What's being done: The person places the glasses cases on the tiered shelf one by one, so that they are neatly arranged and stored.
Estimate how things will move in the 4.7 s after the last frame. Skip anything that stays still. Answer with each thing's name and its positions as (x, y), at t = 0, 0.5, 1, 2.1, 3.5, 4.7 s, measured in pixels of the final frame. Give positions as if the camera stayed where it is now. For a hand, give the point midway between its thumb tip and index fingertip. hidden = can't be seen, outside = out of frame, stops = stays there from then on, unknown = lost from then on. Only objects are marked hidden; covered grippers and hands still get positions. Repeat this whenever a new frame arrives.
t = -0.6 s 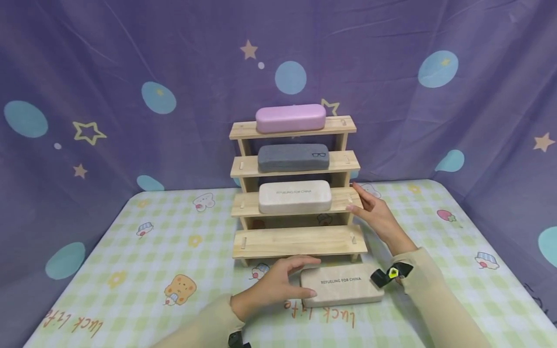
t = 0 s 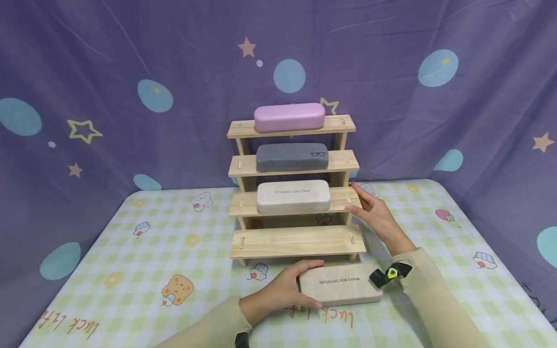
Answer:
beige glasses case with printed text: (339, 285) (340, 285) (336, 285) (304, 267) (297, 237) (297, 237)
left hand: (316, 284) (316, 286) (313, 284) (279, 266) (272, 238) (259, 239)

